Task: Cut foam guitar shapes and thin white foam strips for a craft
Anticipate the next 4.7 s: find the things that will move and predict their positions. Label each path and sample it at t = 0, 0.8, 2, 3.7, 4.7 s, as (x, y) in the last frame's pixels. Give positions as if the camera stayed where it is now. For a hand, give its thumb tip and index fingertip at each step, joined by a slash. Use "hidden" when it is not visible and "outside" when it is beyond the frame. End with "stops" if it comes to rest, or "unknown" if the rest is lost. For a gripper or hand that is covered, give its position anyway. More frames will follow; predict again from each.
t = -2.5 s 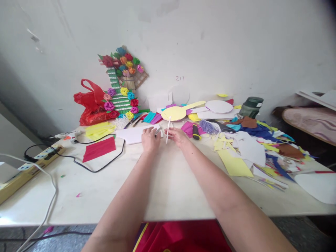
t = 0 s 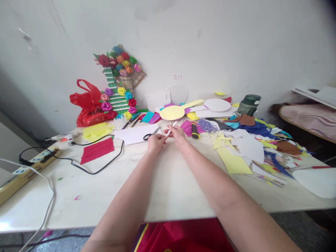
right hand: (168, 125)/(167, 126) (170, 124)/(170, 126) (168, 128)/(166, 129) (164, 129)/(166, 134) (166, 129)/(164, 132)

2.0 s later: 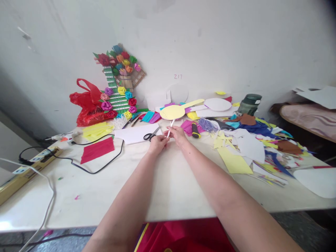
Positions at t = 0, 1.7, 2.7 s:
left hand: (170, 138)/(168, 143) (166, 135)/(167, 136) (167, 135)/(167, 136)

